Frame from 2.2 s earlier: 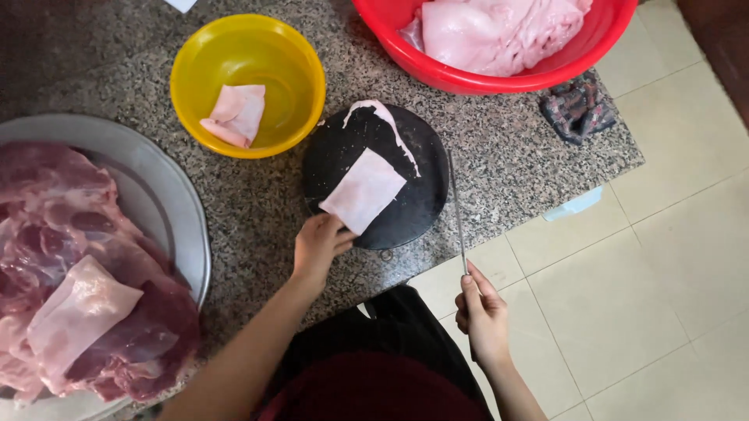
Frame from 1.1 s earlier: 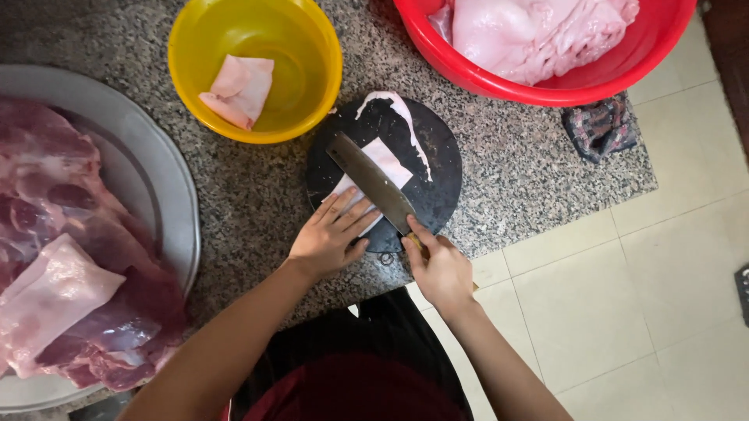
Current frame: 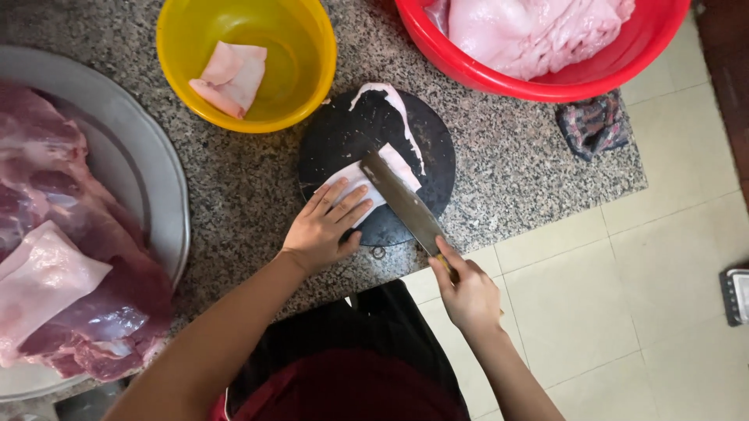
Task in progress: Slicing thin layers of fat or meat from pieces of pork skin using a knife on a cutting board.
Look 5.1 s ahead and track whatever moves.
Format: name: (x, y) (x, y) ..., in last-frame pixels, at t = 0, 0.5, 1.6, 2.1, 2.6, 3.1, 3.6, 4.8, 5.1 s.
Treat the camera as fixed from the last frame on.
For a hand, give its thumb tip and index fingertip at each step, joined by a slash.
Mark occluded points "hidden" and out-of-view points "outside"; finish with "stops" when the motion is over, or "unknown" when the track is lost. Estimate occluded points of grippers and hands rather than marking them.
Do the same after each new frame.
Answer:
kitchen knife with wooden handle: (423, 226) (390, 181) (378, 213) (388, 232) (364, 190) (395, 220) (372, 193) (394, 224) (398, 223)
rectangular piece of pork skin: (370, 185) (361, 172) (340, 188) (340, 188) (337, 180) (341, 188) (336, 181) stops
left hand: (360, 230)/(372, 200) (363, 231)/(372, 201) (302, 202)/(297, 202) (353, 225)/(351, 197) (353, 224)/(354, 195) (352, 225)/(354, 193) (351, 224)/(355, 193) (356, 212)/(357, 188) (365, 209)/(369, 191)
right hand: (431, 262)/(437, 240) (399, 219)/(404, 200) (393, 252)/(395, 229) (398, 274)/(404, 250) (373, 230)/(380, 206) (405, 266)/(413, 243) (379, 232)/(386, 209) (407, 259)/(409, 239) (409, 261)/(412, 240)

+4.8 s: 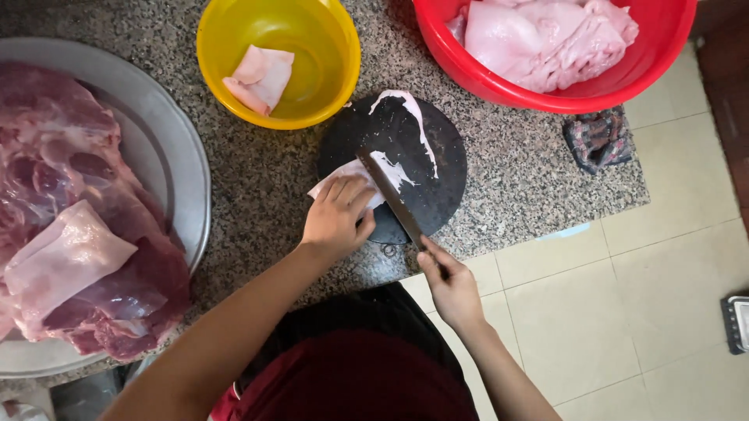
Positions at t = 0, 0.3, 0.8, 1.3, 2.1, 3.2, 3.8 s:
kitchen knife with wooden handle: (407, 222) (412, 220) (413, 224) (405, 212) (448, 222) (445, 234) (476, 265)
rectangular piece of pork skin: (355, 182) (352, 181) (348, 185) (348, 184) (359, 179) (301, 56) (272, 53)
left hand: (371, 209)/(374, 186) (380, 206)/(385, 189) (379, 201)/(378, 195) (376, 201)/(376, 193) (372, 193)/(385, 178) (269, 40)/(282, 46) (401, 109)/(422, 103)
right hand: (419, 256)/(422, 237) (421, 257)/(425, 238) (423, 259)/(425, 242) (413, 243)/(416, 226) (459, 243)/(447, 235) (451, 255)/(441, 256) (477, 294)/(470, 274)

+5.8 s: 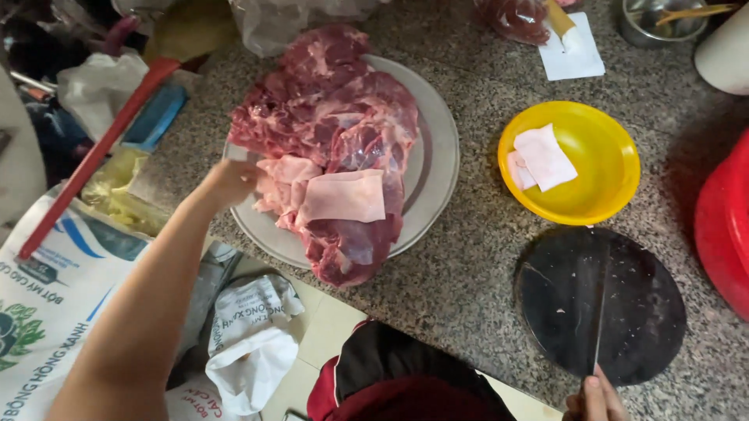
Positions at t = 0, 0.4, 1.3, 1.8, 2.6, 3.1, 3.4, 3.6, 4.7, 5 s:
kitchen knife with wooden handle: (597, 345) (594, 359) (619, 406) outside outside (576, 358) (568, 367) (573, 345) (611, 349) (620, 358)
rectangular piece of pork skin: (344, 196) (351, 198) (330, 195) (531, 268) (635, 325) (615, 317) (621, 314) (624, 315) (643, 299) (642, 300)
left hand: (250, 179)/(264, 178) (325, 198)/(319, 181) (316, 203)/(296, 191) (517, 262)/(506, 250) (557, 337)/(575, 329) (542, 340)/(560, 323) (550, 334)/(564, 323) (547, 331)/(563, 324) (593, 286)/(595, 271) (606, 280)/(591, 278)
right hand: (593, 383)/(591, 364) (586, 389)/(588, 374) outside/(611, 420) outside outside (558, 398)/(582, 384) (551, 409)/(571, 395) (558, 376)/(572, 364) (613, 369)/(609, 357) (630, 370)/(602, 369)

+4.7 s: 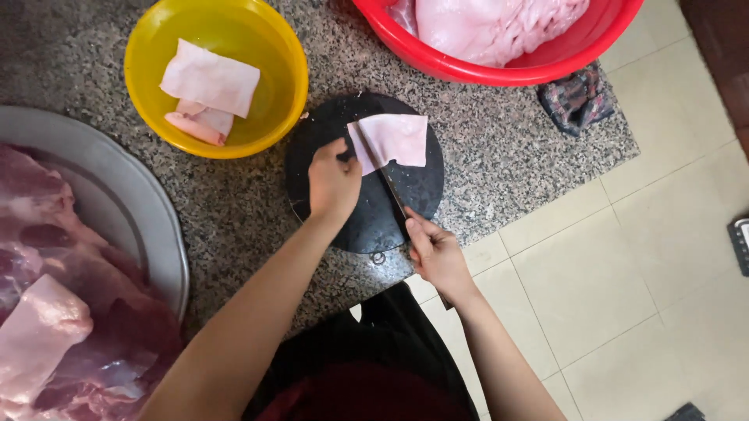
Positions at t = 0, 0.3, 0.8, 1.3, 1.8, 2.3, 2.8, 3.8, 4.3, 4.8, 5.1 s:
kitchen knife with wooden handle: (399, 205) (406, 209) (369, 256) (368, 257) (356, 248) (365, 252) (367, 246) (374, 226) (354, 233) (354, 239) (364, 241)
rectangular piece of pork skin: (387, 141) (390, 140) (352, 188) (350, 187) (352, 185) (355, 186) (355, 186) (351, 189) stops
left hand: (354, 163)/(347, 146) (364, 141)/(358, 147) (320, 228)/(314, 232) (332, 250)/(335, 227) (325, 251)/(331, 235) (319, 245)/(332, 231) (312, 243)/(333, 229) (320, 217)/(317, 197) (319, 217)/(321, 233) (346, 250)/(335, 232) (341, 249)/(340, 229)
right hand: (409, 222)/(405, 210) (416, 215)/(405, 227) (389, 290)/(386, 265) (391, 295)/(389, 270) (370, 284)/(372, 258) (377, 286)/(382, 259) (377, 279)/(381, 252) (384, 237)/(375, 231) (374, 262)/(370, 244) (370, 270)/(367, 249) (381, 277)/(381, 252)

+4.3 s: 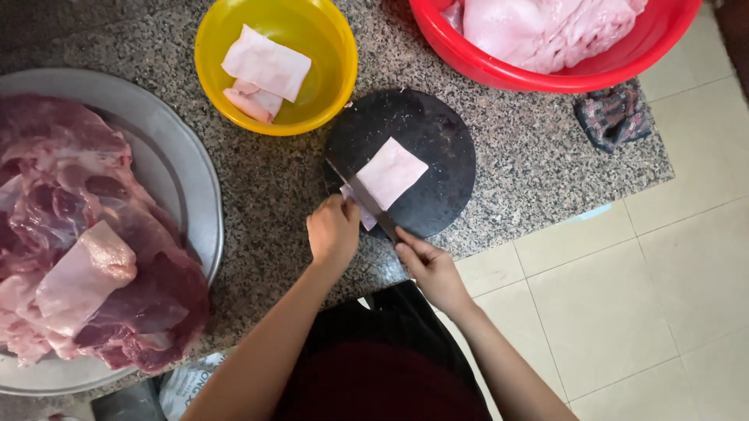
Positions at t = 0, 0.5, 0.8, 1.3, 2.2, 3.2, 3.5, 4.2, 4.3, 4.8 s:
kitchen knife with wooden handle: (384, 221) (384, 226) (392, 229) (382, 220) (390, 212) (416, 206) (410, 219) (408, 239) (411, 241) (412, 234)
rectangular piece of pork skin: (384, 180) (381, 182) (383, 182) (383, 178) (382, 177) (386, 180) (384, 184) (377, 195) stops
left hand: (351, 203)/(351, 220) (373, 238)/(364, 219) (368, 237)/(369, 216) (363, 231)/(367, 215) (355, 231)/(371, 207) (374, 196)/(348, 181) (367, 187)/(356, 192) (363, 243)/(373, 221) (361, 241)/(373, 220) (358, 238)/(376, 215)
right hand: (400, 250)/(398, 233) (397, 256)/(395, 237) (406, 264)/(408, 241) (391, 251)/(396, 230) (395, 244)/(402, 221) (429, 209)/(429, 234) (419, 225)/(413, 229) (416, 268)/(419, 246) (420, 271)/(422, 249) (417, 265)/(421, 242)

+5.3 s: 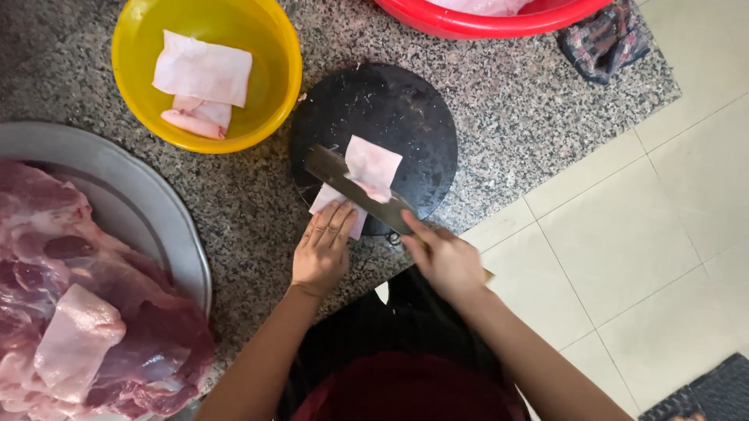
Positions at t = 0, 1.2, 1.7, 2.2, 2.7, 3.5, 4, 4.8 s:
kitchen knife with wooden handle: (393, 213) (426, 205) (424, 206) (409, 225) (393, 205) (381, 190) (382, 188) (409, 180)
left hand: (340, 234)/(356, 210) (348, 230)/(354, 212) (356, 238)/(348, 230) (376, 237)/(369, 210) (375, 236)/(371, 206) (376, 234)/(372, 199) stops
right hand: (402, 242)/(402, 217) (441, 206)/(439, 233) (435, 239)/(435, 216) (427, 259)/(423, 235) (406, 234)/(402, 210) (396, 220)/(394, 194) (396, 214)/(393, 189) (418, 194)/(419, 194)

